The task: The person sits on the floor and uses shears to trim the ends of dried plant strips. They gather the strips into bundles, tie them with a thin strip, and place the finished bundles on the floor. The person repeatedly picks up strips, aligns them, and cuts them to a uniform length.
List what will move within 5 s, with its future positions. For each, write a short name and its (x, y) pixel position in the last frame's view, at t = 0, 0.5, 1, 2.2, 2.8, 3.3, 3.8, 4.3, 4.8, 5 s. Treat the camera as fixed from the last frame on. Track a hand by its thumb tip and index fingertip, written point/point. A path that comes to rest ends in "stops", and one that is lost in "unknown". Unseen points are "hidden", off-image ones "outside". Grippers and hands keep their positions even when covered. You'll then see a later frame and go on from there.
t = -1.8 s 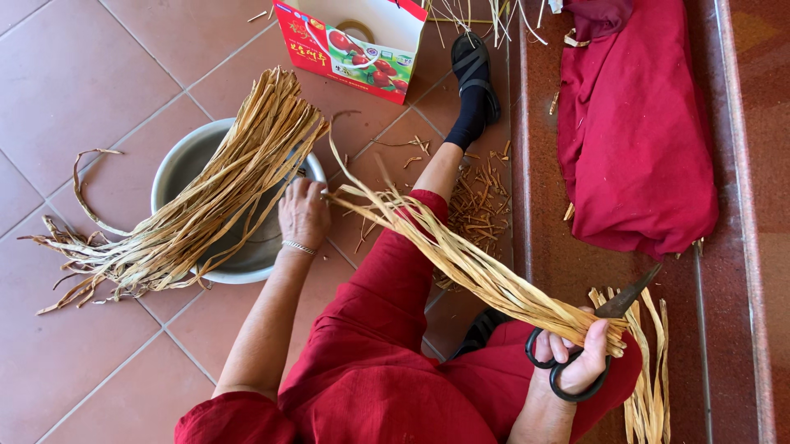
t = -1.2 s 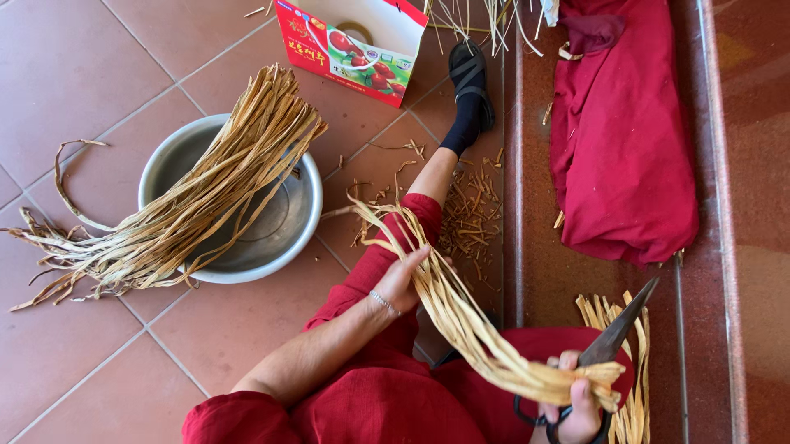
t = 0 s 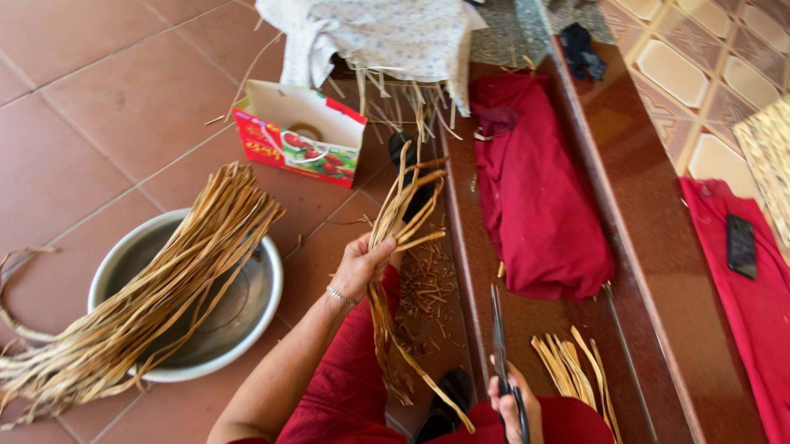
black-handled metal shears: (504, 370) (457, 357) (456, 361) (456, 365) (457, 361) (472, 362) (461, 360) (489, 364) (458, 366) (448, 364)
small bundle of dried plant strips: (383, 284) (400, 289) (399, 291) (387, 296) (378, 294) (378, 296) (376, 300) (377, 307) (369, 295) (366, 293)
left hand: (391, 241)/(384, 251) (410, 281)/(400, 291) (407, 289)/(404, 294) (392, 300)/(390, 301) (375, 299)/(374, 301) (373, 297)/(376, 300) (368, 297)/(362, 315) (382, 310)/(387, 307) (372, 286)/(377, 285) (369, 281)/(373, 284)
right hand: (507, 396)/(497, 360) (468, 381)/(443, 341) (459, 375)/(438, 350) (460, 383)/(443, 353) (473, 381)/(442, 343) (478, 377)/(452, 349) (475, 384)/(450, 335) (502, 396)/(480, 343) (469, 375)/(451, 352) (457, 381)/(444, 353)

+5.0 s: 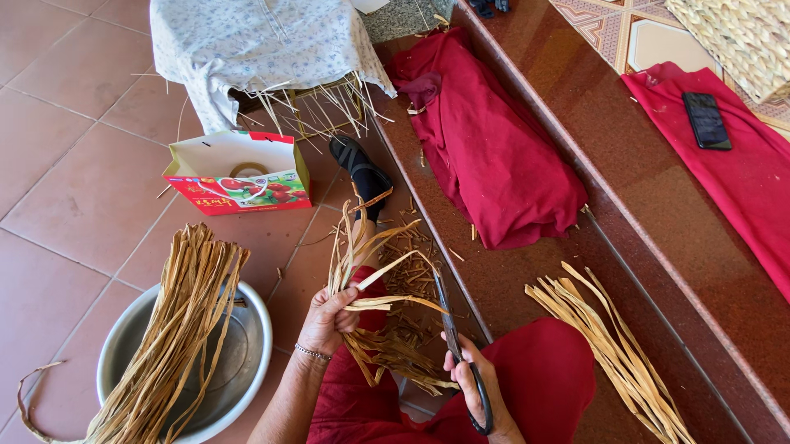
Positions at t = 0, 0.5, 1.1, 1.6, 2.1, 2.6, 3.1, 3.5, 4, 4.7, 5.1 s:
black-handled metal shears: (453, 343) (451, 347) (472, 341) (453, 347) (462, 341) (487, 337) (465, 338) (473, 340) (464, 336) (488, 332) (450, 340)
small bundle of dried plant strips: (351, 303) (356, 307) (362, 308) (359, 308) (370, 316) (376, 318) (396, 329) (396, 331) (361, 339) (356, 342) (345, 325)
left hand: (350, 291)/(354, 292) (360, 298)/(366, 296) (362, 301)/(373, 305) (355, 301)/(366, 316) (367, 312)/(375, 328) (379, 309)/(383, 321) (397, 328)/(398, 339) (395, 331)/(396, 342) (347, 348)/(358, 348) (340, 350)/(347, 354) (328, 329)/(335, 327)
right hand: (463, 356)/(448, 333) (467, 361)/(443, 333) (478, 351)/(452, 336) (468, 357)/(439, 338) (472, 353)/(446, 338) (496, 366)/(474, 324) (478, 362)/(456, 326) (482, 355)/(458, 334) (492, 347)/(452, 323) (505, 341)/(468, 324) (482, 346)/(436, 331)

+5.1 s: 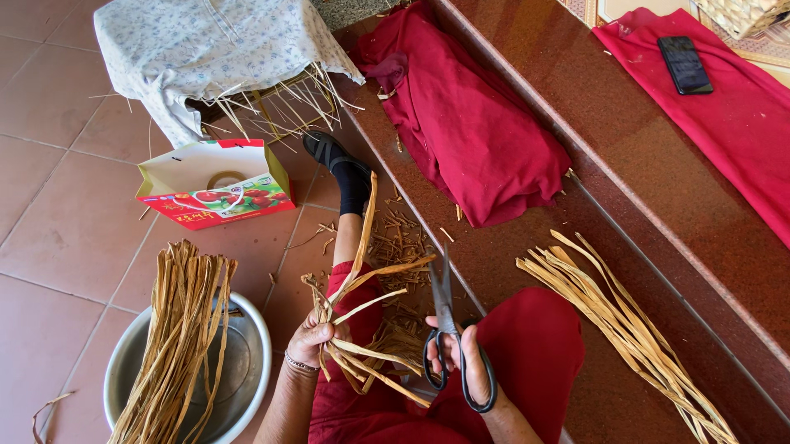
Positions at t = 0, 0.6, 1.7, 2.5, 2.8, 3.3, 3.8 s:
black-handled metal shears: (447, 326) (489, 326) (449, 328) (491, 255) (492, 259) (489, 255) (486, 261)
small bundle of dried plant strips: (342, 323) (365, 306) (394, 313) (364, 299) (351, 296) (354, 287) (393, 253)
left hand: (326, 329)/(332, 327) (370, 297)/(372, 310) (403, 306)/(409, 311) (374, 298)/(378, 292) (358, 291)/(365, 295) (361, 277)/(370, 273) (411, 276)/(412, 252)
right hand: (479, 327)/(434, 318) (486, 346)/(475, 314) (440, 348)/(451, 308) (474, 267)/(502, 249) (486, 276)/(504, 250) (474, 272)/(488, 259) (394, 312)/(399, 295)

